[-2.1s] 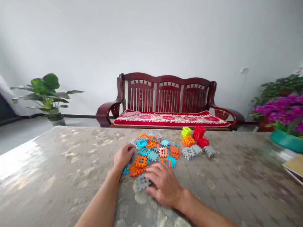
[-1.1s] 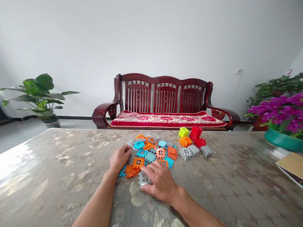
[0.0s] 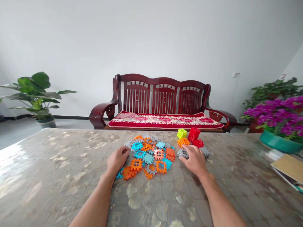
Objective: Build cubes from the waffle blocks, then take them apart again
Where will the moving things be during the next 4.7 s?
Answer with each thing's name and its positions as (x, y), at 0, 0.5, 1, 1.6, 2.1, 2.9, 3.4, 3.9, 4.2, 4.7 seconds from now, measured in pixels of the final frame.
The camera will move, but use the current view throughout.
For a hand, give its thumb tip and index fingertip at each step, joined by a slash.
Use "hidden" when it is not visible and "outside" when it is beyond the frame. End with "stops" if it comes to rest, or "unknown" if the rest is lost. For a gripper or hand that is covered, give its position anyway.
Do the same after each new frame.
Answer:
orange waffle block with large hole: (161, 167) (161, 167) (161, 167) (161, 166) (185, 142) (183, 142) (182, 142) stops
right hand: (182, 155)/(182, 146) (170, 156)/(170, 150) (167, 159)/(166, 154) (164, 173)/(157, 158) (184, 144)/(187, 132) (187, 141)/(186, 132) (183, 143)/(185, 138) (182, 141)/(185, 135) (178, 142)/(184, 135) (179, 143)/(184, 133)

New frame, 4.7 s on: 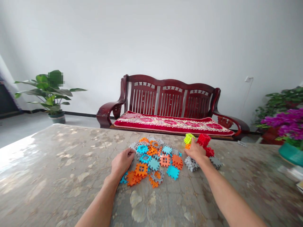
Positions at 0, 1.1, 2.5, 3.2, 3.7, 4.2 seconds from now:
right hand: (187, 149)/(192, 139) (190, 147)/(194, 143) (191, 145)/(195, 139) (193, 151)/(197, 142) (193, 148)/(195, 140) (169, 169)/(163, 161)

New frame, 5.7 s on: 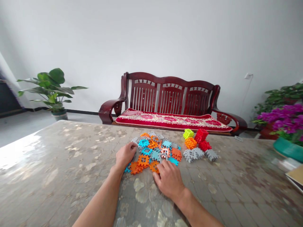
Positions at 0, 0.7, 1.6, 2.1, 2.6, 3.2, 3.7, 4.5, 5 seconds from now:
orange waffle block with hole: (154, 166) (166, 155) (175, 147) (193, 140) (191, 141) stops
right hand: (156, 172)/(158, 172) (174, 155)/(172, 149) (176, 151)/(177, 143) (194, 141)/(195, 135) (191, 144)/(193, 136) (191, 146)/(194, 138) (190, 144)/(193, 139) stops

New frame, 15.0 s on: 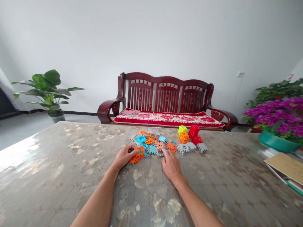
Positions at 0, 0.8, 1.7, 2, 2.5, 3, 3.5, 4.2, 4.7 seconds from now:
orange four-hole waffle block: (140, 152) (144, 147) (157, 137) (184, 133) (185, 135) (180, 136) (182, 134) stops
solid orange waffle block: (134, 159) (134, 159) (134, 159) (134, 159) (134, 159) (134, 159) (134, 159) (141, 156) (142, 160)
left hand: (139, 150)/(136, 152) (145, 147)/(142, 148) (143, 143)/(142, 147) (137, 145)/(137, 146) stops
right hand: (166, 158)/(161, 150) (163, 157)/(159, 149) (160, 142)/(160, 135) (185, 132)/(187, 129) (185, 135)/(189, 132) (176, 135)/(176, 133) (143, 163)/(141, 156) (145, 158)/(143, 159) (156, 141)/(154, 140)

